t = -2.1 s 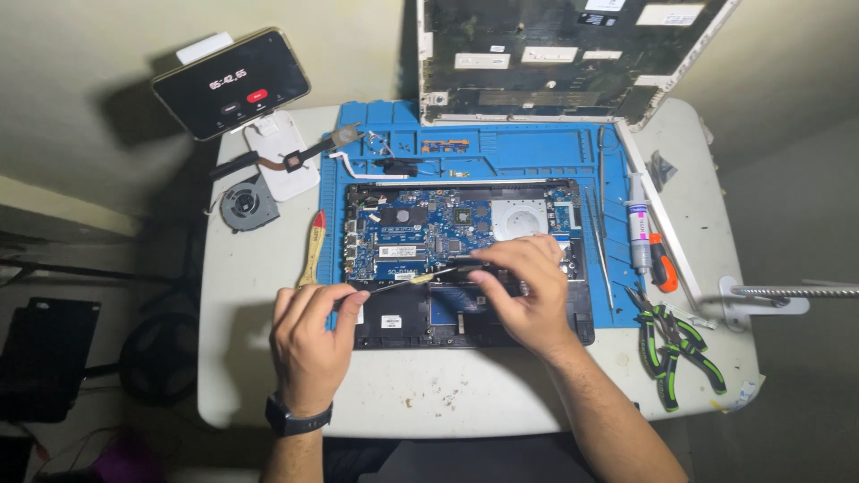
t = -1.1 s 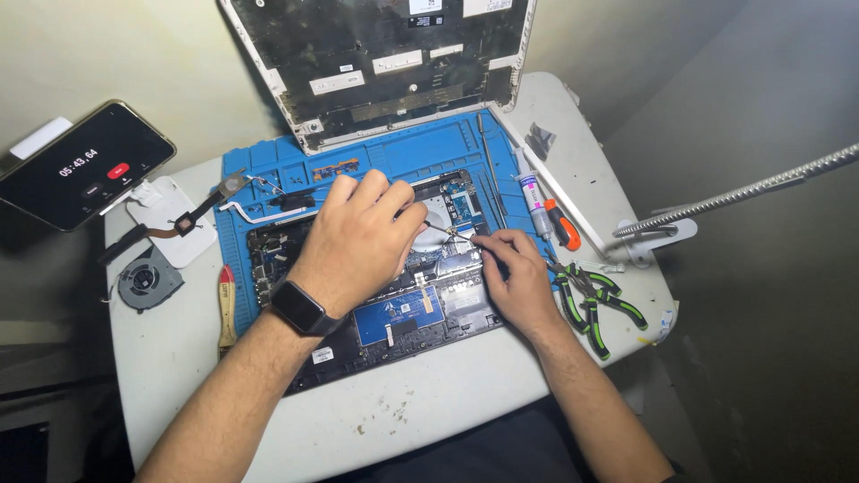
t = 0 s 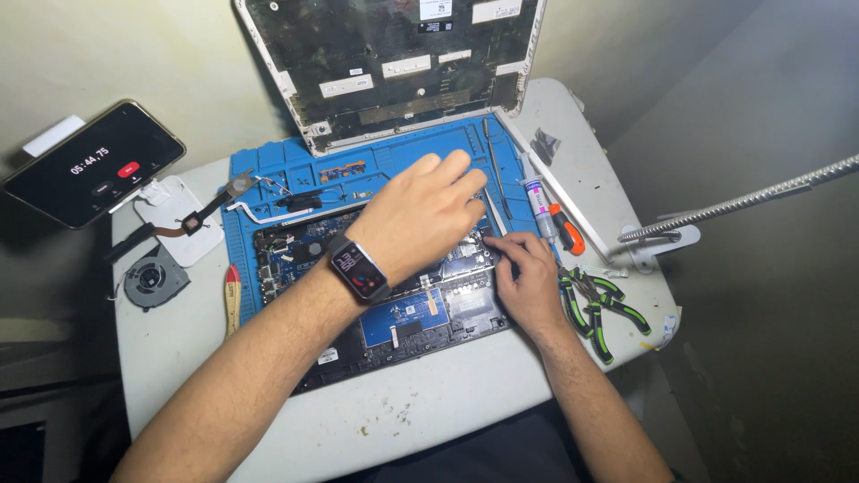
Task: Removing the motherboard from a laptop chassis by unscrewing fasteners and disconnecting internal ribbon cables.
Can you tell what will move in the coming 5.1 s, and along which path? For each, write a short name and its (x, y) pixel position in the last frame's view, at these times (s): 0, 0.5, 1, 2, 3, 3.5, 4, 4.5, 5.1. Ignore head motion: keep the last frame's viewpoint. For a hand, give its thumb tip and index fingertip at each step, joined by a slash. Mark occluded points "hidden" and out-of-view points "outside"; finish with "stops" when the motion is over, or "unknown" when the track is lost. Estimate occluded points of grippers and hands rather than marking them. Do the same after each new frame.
thin black precision screwdriver with gold band: (476, 233) hidden hidden hidden hidden hidden hidden hidden (441, 221)
left hand: (474, 205)/(466, 209) (488, 199)/(478, 206) (479, 193)/(472, 201) (494, 195)/(490, 200) (495, 192)/(483, 203) (497, 190)/(479, 202) (487, 190)/(476, 199) (483, 191)/(475, 198) (421, 204)/(398, 198)

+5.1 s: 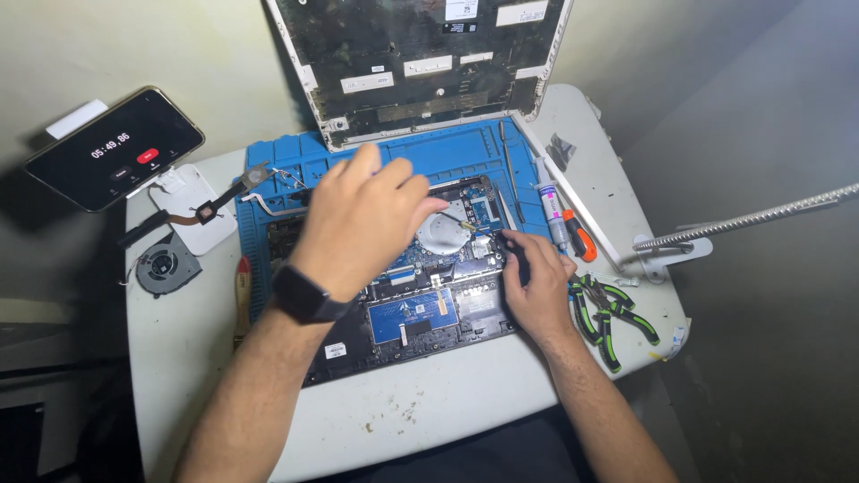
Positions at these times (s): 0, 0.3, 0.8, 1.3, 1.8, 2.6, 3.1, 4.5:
thin black precision screwdriver with gold band: (459, 221) (378, 233) (367, 238) (381, 241) (387, 251) (387, 252) (348, 215) (346, 218)
left hand: (440, 203)/(417, 196) (329, 232)/(326, 245) (313, 237)/(313, 250) (329, 240)/(328, 254) (350, 245)/(345, 264) (349, 244)/(346, 265) (296, 229)/(311, 248) (291, 227)/(311, 245)
right hand: (513, 259)/(503, 234) (495, 253)/(490, 239) (424, 230)/(423, 218) (436, 234)/(435, 227) (423, 251)/(411, 246) (433, 250)/(416, 247) (503, 215)/(503, 204) (495, 247)/(492, 245)

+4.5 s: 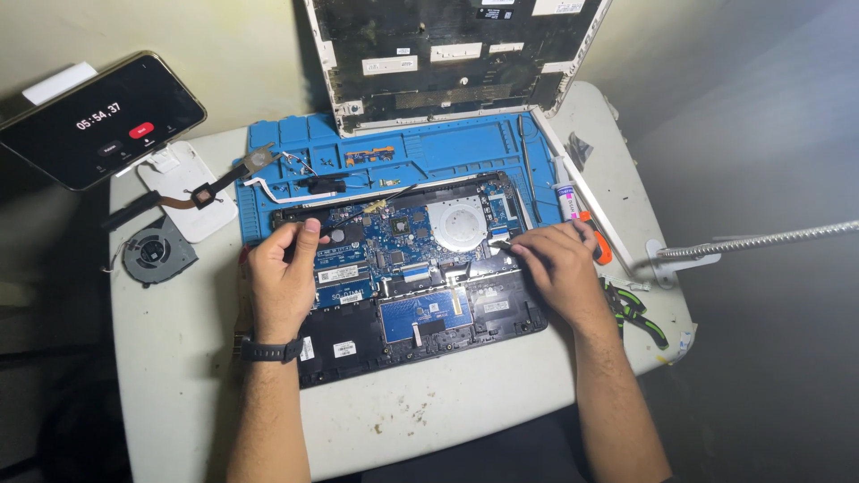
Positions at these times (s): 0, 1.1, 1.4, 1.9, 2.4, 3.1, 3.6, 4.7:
thin black precision screwdriver with gold band: (365, 211) (308, 192) (257, 176) (228, 175) (217, 178) (228, 177) stops
small silver wireless card: (502, 247) (482, 251) (435, 188) (360, 155) (369, 157) stops
left hand: (308, 218)/(326, 238) (260, 214)/(290, 232) (222, 210)/(263, 226) (201, 213)/(243, 224) (200, 216)/(245, 222) (229, 216)/(235, 215) stops
right hand: (515, 247)/(512, 245) (489, 255)/(489, 252) (448, 193)/(448, 191) (377, 157)/(370, 154) (423, 146)/(418, 136) (498, 246)/(499, 226) (509, 232)/(506, 227) (496, 243)/(506, 226)

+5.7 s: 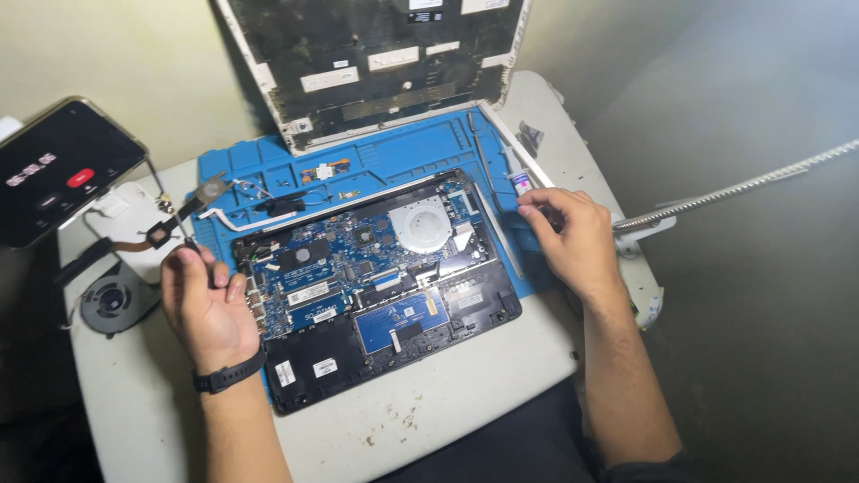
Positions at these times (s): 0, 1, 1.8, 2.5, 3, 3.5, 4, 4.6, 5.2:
thin black precision screwdriver with gold band: (169, 208) (193, 205) (188, 207) (207, 207) (206, 205) (200, 206) (211, 208) (204, 210) (182, 214)
bunch of green and black pliers: (600, 288) (600, 288) (600, 288) (571, 283) (550, 261) (538, 110) (536, 119) (534, 126) (543, 139)
left hand: (179, 248)/(192, 252) (205, 246)/(214, 256) (192, 248)/(205, 250) (218, 248)/(224, 257) (216, 247)/(225, 258) (202, 247)/(215, 248) (210, 249)/(222, 248) (209, 249)/(223, 248) (184, 255)/(204, 258)
right hand: (524, 209)/(521, 202) (513, 220)/(534, 191) (510, 180)/(517, 162) (558, 297)/(593, 262) (536, 277)/(568, 256) (519, 120)/(568, 113) (522, 127)/(556, 112) (524, 133)/(553, 113) (483, 258)/(486, 236)

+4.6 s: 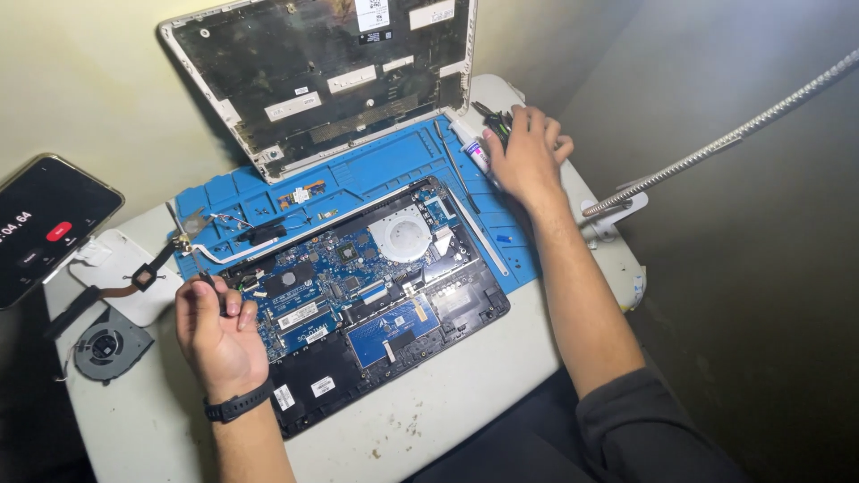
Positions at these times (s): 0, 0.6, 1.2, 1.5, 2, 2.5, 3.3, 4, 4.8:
thin black precision screwdriver with gold band: (185, 246) (164, 252) (165, 249) (154, 248) (148, 248) (157, 246) (165, 242) stops
left hand: (194, 283)/(208, 280) (171, 292)/(191, 293) (168, 286)/(188, 279) (159, 289)/(174, 282) (151, 291)/(170, 283) (158, 291)/(174, 284) (161, 291)/(179, 283) stops
right hand: (489, 133)/(514, 111) (463, 258)/(464, 236) (469, 239)/(467, 235) (462, 247)/(461, 236) (421, 270)/(415, 256) (421, 268)/(414, 255) (374, 290)/(366, 290) (368, 290)/(364, 293) (400, 310)/(396, 280)

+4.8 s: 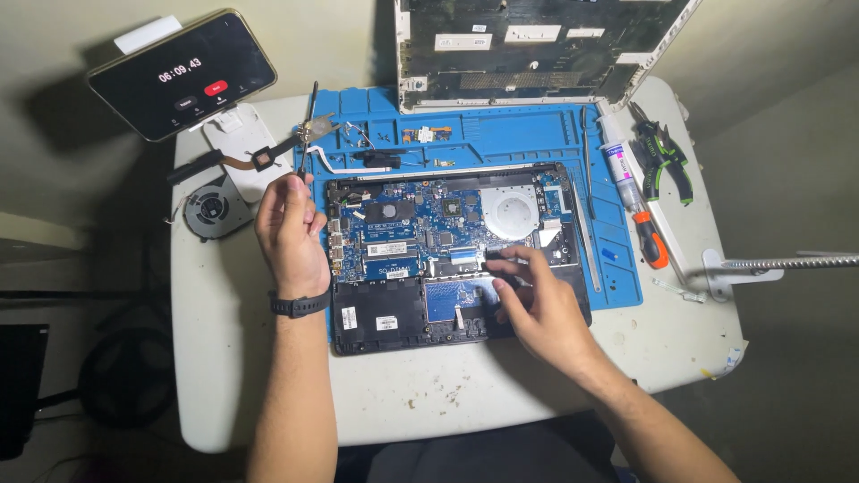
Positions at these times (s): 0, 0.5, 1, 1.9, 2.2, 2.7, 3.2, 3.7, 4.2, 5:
thin black precision screwdriver with gold band: (306, 137) (307, 137) (341, 152) (421, 271) (426, 273) (429, 282) (371, 257) (386, 265) (368, 253) (344, 237)
left hand: (293, 181)/(306, 178) (295, 180)/(310, 179) (313, 181)/(324, 179) (391, 272)/(381, 279) (395, 275)/(389, 278) (399, 284)/(389, 286) (326, 275)/(329, 281) (344, 300)/(350, 284) (383, 285)/(331, 254) (377, 287)/(328, 255)
right hand: (498, 285)/(503, 254) (482, 300)/(492, 272) (486, 299)/(493, 268) (497, 299)/(501, 271) (491, 302)/(498, 282) (485, 311)/(483, 273) (502, 285)/(497, 255) (503, 257)/(506, 241) stops

